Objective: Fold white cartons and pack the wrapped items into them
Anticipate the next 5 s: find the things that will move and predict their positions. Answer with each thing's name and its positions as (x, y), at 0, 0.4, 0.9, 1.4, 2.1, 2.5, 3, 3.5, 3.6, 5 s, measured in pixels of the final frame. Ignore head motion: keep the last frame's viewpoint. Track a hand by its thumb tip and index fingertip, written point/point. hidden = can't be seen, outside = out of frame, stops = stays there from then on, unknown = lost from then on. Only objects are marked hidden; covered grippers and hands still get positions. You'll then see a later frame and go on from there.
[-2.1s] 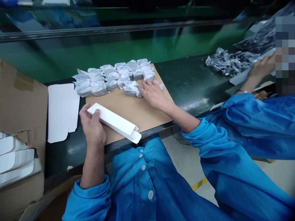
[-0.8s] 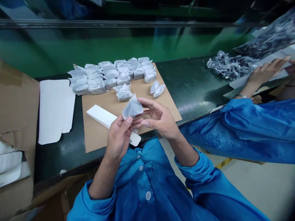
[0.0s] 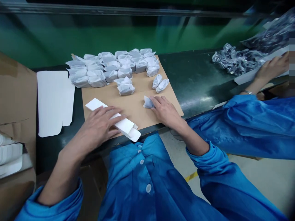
white carton: (114, 119) (118, 125) (115, 129) (113, 128) (124, 127) (137, 124) (139, 119) (192, 87) (195, 85) hidden
white carton: (52, 103) (52, 103) (52, 103) (52, 103) (52, 103) (52, 103) (52, 103) (49, 101) (47, 101) (133, 138)
white wrapped item: (149, 103) (143, 123) (142, 125) hidden hidden hidden hidden hidden hidden hidden
left hand: (122, 130)/(127, 116) (122, 130)/(124, 115) (123, 133)/(123, 119) (124, 134)/(124, 123) (134, 131)/(132, 117) (133, 134)/(126, 116) (117, 136)/(115, 123) (69, 118)/(63, 112) (56, 117)/(56, 113) (112, 147)/(113, 137)
right hand: (153, 108)/(150, 97) (145, 129)/(140, 119) (142, 125)/(137, 122) (141, 148)/(131, 138) (145, 121)/(139, 114) (154, 108)/(145, 105) (156, 116)/(149, 106) (186, 85)/(182, 73) (163, 100)/(157, 91) (139, 146)/(128, 127)

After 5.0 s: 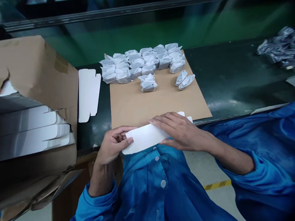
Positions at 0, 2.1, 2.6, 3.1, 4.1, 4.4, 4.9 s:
white carton: (154, 133) (80, 127) (115, 137) (138, 143) (137, 141) (138, 143) (139, 131)
left hand: (134, 138)/(134, 129) (114, 143)/(76, 108) unknown

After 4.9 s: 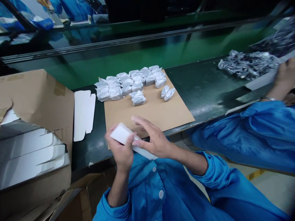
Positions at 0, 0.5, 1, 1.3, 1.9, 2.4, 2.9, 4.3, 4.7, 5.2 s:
white carton: (133, 141) (128, 129) (127, 130) (126, 131) (126, 131) (126, 131) (125, 131) (131, 140) (135, 129) (168, 117)
white wrapped item: (139, 101) (138, 100) (139, 110) (139, 110) (148, 106) (162, 97) (154, 112) (149, 131) hidden hidden
white wrapped item: (137, 95) (137, 95) (133, 107) (131, 110) (139, 111) (125, 100) (125, 107) stops
left hand: (131, 133)/(116, 123) (131, 133)/(131, 121) (131, 132)/(128, 116) (136, 112)/(139, 103) (144, 117)/(143, 101) (129, 105)/(132, 95) (126, 138)/(126, 124) (133, 143)/(131, 131) (139, 136)/(134, 123) (83, 118)/(84, 120)
right hand: (134, 146)/(130, 125) (140, 105)/(139, 100) (145, 111)/(139, 109) (143, 109)/(138, 108) (151, 108)/(149, 106) (159, 95)/(157, 102) (157, 115)/(155, 107) (152, 131)/(142, 117) (150, 123)/(145, 109) unknown

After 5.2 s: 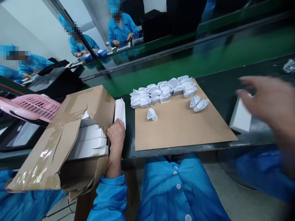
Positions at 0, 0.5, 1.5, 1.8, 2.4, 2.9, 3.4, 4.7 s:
white carton: (197, 130) (249, 120) hidden hidden hidden hidden hidden hidden
white carton: (120, 115) (159, 148) (174, 144) (174, 145) (177, 121) (157, 155) (156, 160) (157, 167)
left hand: (120, 121)/(120, 122) (139, 150)/(129, 137) (150, 143)/(152, 138) (148, 144)/(150, 139) (143, 143)/(136, 127) (162, 149)/(151, 135) (162, 154)/(150, 139) (164, 156)/(148, 133)

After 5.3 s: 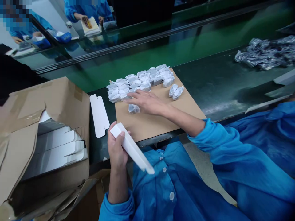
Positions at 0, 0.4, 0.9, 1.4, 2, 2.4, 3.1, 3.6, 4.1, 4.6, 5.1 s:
white carton: (132, 149) (134, 132) (136, 129) (132, 132) (134, 142) (140, 132) (205, 91) (205, 91) (205, 91) hidden hidden
white carton: (99, 115) (99, 115) (99, 115) (99, 115) (99, 115) (99, 115) (95, 116) (131, 132) (149, 141) (154, 139) (147, 135)
white wrapped item: (134, 108) (149, 108) (148, 103) (159, 101) (152, 130) hidden hidden hidden hidden hidden hidden
left hand: (124, 131)/(116, 122) (125, 129)/(110, 117) (138, 136)/(137, 124) (135, 137)/(131, 125) (135, 146)/(131, 136) (145, 139)/(137, 129) (93, 126)/(94, 125) (129, 154)/(108, 139) (130, 143)/(130, 142) (134, 145)/(135, 140) (124, 138)/(127, 134)
right hand: (137, 107)/(125, 107) (153, 108)/(151, 103) (148, 106)/(146, 100) (156, 107)/(156, 99) (159, 131)/(149, 125) (148, 131)/(144, 119) (154, 110)/(150, 104) (143, 142)/(131, 136) (152, 141)/(145, 129) (154, 149)/(144, 133) (154, 137)/(146, 128)

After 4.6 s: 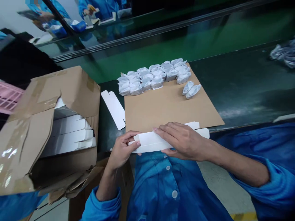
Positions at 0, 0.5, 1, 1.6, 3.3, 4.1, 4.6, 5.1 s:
white carton: (164, 139) (156, 134) (146, 136) (155, 145) (154, 127) (152, 127) (149, 125) (147, 128)
white wrapped item: (194, 91) (194, 91) (194, 91) (194, 91) (192, 99) (187, 106) (191, 98) (179, 122)
left hand: (142, 141)/(142, 135) (132, 132)/(135, 129) (152, 129)/(124, 117) (159, 144)/(148, 127) (142, 111)/(135, 104) (150, 132)/(153, 121) (147, 132)/(148, 118) (144, 134)/(144, 122)
right hand: (162, 148)/(154, 131) (164, 136)/(156, 126) (149, 145)/(149, 120) (155, 142)/(151, 128) (190, 101)/(190, 98) (191, 107)/(185, 101) (183, 109)/(186, 97) (188, 121)/(177, 114)

